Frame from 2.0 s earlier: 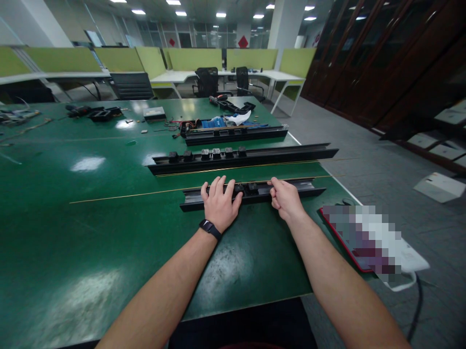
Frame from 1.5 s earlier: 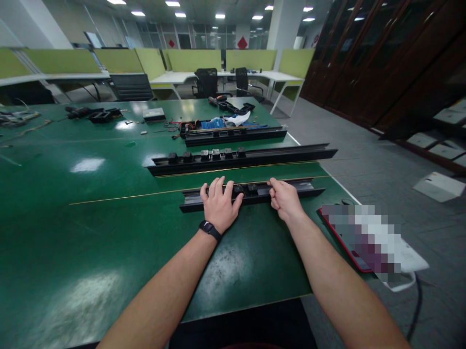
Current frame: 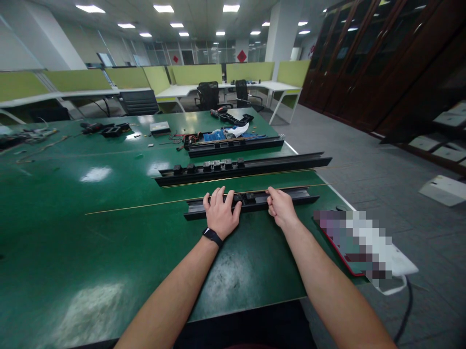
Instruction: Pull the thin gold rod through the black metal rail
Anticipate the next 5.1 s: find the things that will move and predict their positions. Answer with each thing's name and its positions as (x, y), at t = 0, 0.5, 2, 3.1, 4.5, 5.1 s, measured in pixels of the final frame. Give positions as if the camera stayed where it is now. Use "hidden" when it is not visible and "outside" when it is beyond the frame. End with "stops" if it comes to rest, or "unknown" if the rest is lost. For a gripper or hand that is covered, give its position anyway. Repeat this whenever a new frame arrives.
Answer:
thin gold rod: (203, 198) (203, 197) (200, 198) (197, 198) (194, 198) (193, 198)

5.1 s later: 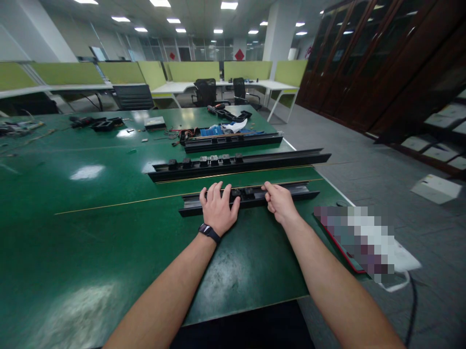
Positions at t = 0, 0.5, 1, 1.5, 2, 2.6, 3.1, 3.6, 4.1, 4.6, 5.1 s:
thin gold rod: (188, 194) (186, 194) (185, 194) (182, 194) (181, 195) (179, 195) (177, 195) (176, 195) (175, 195) stops

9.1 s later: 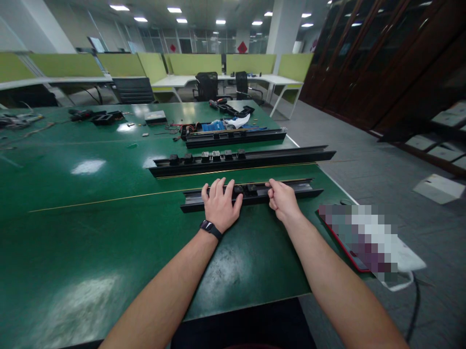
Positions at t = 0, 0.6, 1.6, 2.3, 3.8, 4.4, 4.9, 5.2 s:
thin gold rod: (169, 192) (172, 192) (174, 192) (176, 191) (179, 191) (181, 191) (183, 191) (185, 190)

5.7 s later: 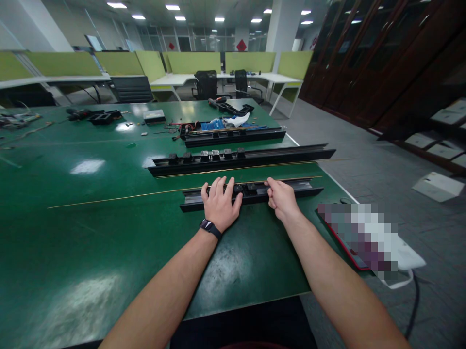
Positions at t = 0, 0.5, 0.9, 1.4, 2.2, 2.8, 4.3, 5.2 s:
thin gold rod: (183, 189) (186, 190) (188, 189) (189, 189) (191, 189) (194, 189) (196, 188) (198, 188)

